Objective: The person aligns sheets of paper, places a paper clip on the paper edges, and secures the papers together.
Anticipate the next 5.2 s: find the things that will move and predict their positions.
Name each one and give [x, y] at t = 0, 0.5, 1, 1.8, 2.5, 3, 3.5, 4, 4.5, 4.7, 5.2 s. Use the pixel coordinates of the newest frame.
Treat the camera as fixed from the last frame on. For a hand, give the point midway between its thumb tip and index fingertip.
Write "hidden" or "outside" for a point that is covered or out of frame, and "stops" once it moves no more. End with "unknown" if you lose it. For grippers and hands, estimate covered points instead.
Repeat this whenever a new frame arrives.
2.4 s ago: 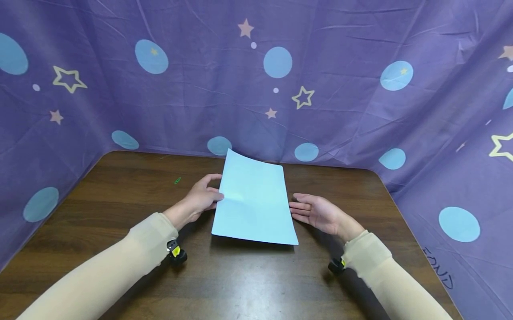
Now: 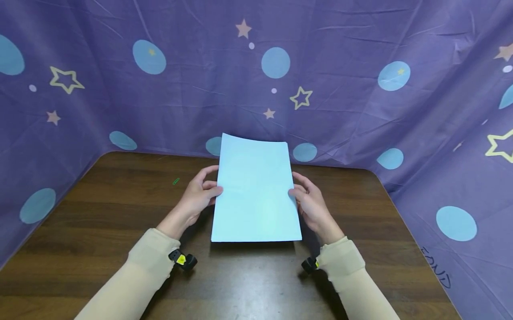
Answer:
stack of light blue paper sheets: [256, 188] [256, 186] [257, 185] [256, 180] [258, 174] [259, 172] [260, 169] stops
left hand: [214, 176] [215, 173] [216, 172] [215, 169] stops
right hand: [285, 181] [285, 180] [287, 178] [288, 177] [290, 173] [292, 172] [293, 172] stops

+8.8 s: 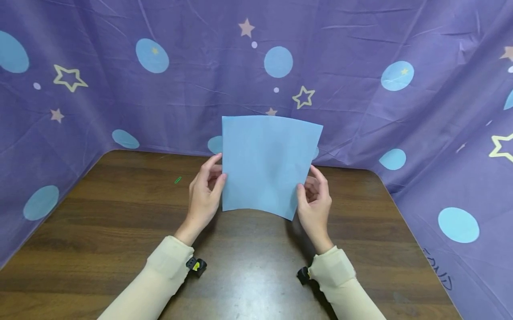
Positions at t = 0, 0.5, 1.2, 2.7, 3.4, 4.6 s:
right hand: [299, 176] [301, 175] [300, 175] [298, 176] [300, 176] [311, 150]

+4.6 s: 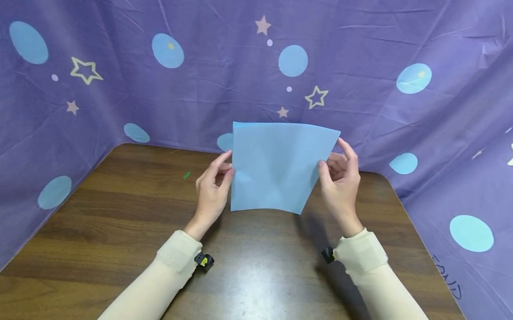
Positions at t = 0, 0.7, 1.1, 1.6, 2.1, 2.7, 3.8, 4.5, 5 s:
right hand: [325, 151] [325, 134] [321, 132] [312, 124] [300, 119] [284, 120] [255, 120] [248, 121] [248, 123]

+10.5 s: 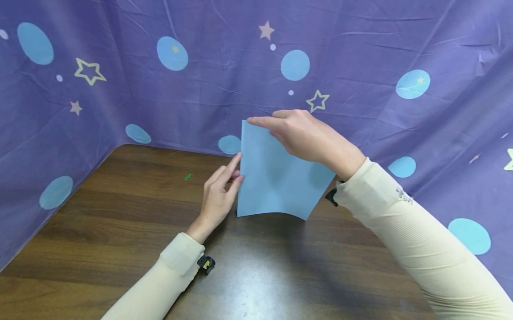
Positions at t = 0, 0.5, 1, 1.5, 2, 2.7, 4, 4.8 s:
right hand: [255, 126] [256, 127] [256, 127] [255, 127] [256, 128] [255, 129] [264, 131] [267, 131]

